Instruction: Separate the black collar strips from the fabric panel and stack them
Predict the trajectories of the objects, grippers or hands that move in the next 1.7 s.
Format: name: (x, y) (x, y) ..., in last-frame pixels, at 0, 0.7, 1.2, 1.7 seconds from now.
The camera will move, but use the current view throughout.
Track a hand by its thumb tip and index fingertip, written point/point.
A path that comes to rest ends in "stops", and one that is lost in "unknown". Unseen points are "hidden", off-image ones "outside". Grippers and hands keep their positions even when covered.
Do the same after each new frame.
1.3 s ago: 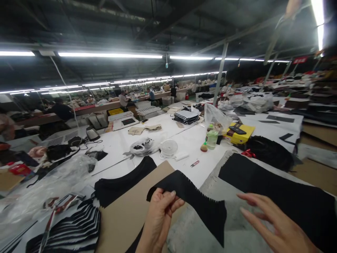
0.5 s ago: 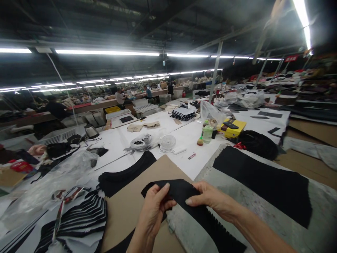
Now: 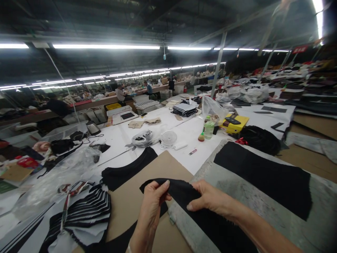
black curved collar strip: (196, 211) (191, 198) (192, 200) (194, 194)
left hand: (171, 180)/(170, 186) (159, 175)/(161, 174) (154, 175)/(158, 174) (160, 173)/(160, 173)
right hand: (190, 210)/(186, 205) (203, 222)/(191, 210) (208, 224)/(188, 206) (205, 213)/(190, 199)

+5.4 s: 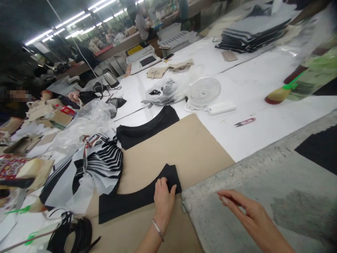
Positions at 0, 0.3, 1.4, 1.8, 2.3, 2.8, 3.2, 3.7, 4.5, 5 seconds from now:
black curved collar strip: (141, 198) (138, 198) (136, 199) (134, 199) (131, 200) (127, 201) (128, 200) (127, 200) (125, 202) (124, 202)
stack of black collar strips: (138, 203) (138, 203) (141, 204) (139, 204) (136, 205) (131, 207) (133, 206) (132, 206) (129, 208) (128, 208)
left hand: (172, 186)/(168, 183) (164, 184)/(167, 185) (159, 183)/(161, 185) (157, 182)/(159, 183) (150, 178)/(152, 176) (138, 178)/(143, 177) (146, 182)/(147, 179) (144, 182)/(147, 181) (136, 183)/(137, 190) (135, 183)/(137, 188)
right hand: (225, 198)/(219, 194) (188, 184)/(185, 184) (174, 178)/(171, 173) (173, 177)/(171, 171) (171, 177)/(166, 172) (170, 183)/(163, 175) (165, 187)/(158, 180) (157, 190)/(151, 183) (147, 198)/(142, 188) (148, 198)/(142, 187)

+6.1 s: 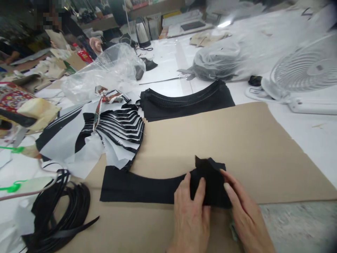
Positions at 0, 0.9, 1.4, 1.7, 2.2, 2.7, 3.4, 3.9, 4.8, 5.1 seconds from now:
black curved collar strip: (164, 190) (163, 191) (163, 192) (162, 192) (157, 194) (150, 192) (150, 192) (151, 194) (150, 191) (151, 192)
stack of black collar strips: (163, 197) (161, 197) (163, 197) (160, 197) (155, 197) (148, 195) stops
left hand: (201, 201)/(202, 178) (188, 207)/(194, 191) (197, 197)/(202, 185) (201, 190)/(202, 184) (194, 177)/(190, 177) (190, 179)/(190, 175) (188, 181)/(187, 176) (188, 181)/(187, 175) (186, 175)/(187, 172) (185, 175)/(186, 172)
right hand: (225, 186)/(221, 173) (227, 179)/(231, 168) (218, 179)/(223, 178) (220, 185)/(222, 175) (215, 198)/(211, 183) (218, 186)/(218, 181) (221, 185)/(220, 183) (193, 189)/(193, 171) (196, 192)/(201, 174) (193, 197)/(203, 178)

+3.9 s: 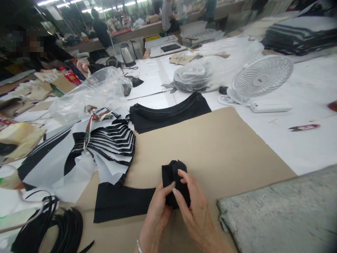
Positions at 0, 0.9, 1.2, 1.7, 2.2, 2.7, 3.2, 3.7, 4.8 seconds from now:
black curved collar strip: (145, 201) (145, 199) (146, 199) (145, 199) (146, 200) (146, 200) (157, 200) stops
stack of black collar strips: (143, 204) (143, 203) (143, 203) (142, 204) (143, 204) (143, 205) (155, 205) stops
left hand: (177, 182)/(177, 178) (175, 178)/(177, 176) (175, 178)/(176, 175) (175, 178)/(176, 176) (174, 178)/(176, 176) (175, 178)/(176, 176) (198, 186)/(195, 181) (196, 186)/(197, 188) (189, 192)/(193, 180)
right hand: (181, 188)/(179, 172) (185, 192)/(189, 175) (183, 197)/(189, 178) (182, 198)/(183, 179) (185, 189)/(186, 176) (186, 192)/(187, 176) (219, 182)/(215, 172) (232, 181)/(220, 177) (216, 210)/(204, 191)

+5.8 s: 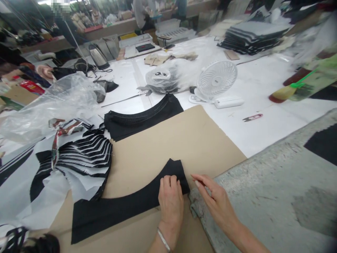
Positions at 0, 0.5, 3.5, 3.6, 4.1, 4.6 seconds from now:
black curved collar strip: (133, 204) (132, 207) (154, 192) (158, 190) (154, 224) (191, 234)
left hand: (176, 182)/(178, 182) (169, 178)/(171, 181) (81, 226)/(83, 215) (80, 227)/(84, 215) (96, 218)/(97, 217) (122, 204)/(118, 200)
right hand: (198, 183)/(191, 179) (186, 177)/(180, 170) unknown

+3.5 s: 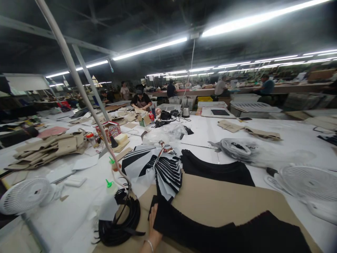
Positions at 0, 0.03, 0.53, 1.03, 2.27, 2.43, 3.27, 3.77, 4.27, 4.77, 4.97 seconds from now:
black curved collar strip: (219, 238) (222, 240) outside outside hidden hidden hidden hidden hidden hidden hidden
left hand: (164, 213)/(164, 208) (163, 214)/(164, 208) (173, 217)/(171, 217) (189, 224)/(185, 218) outside outside unknown

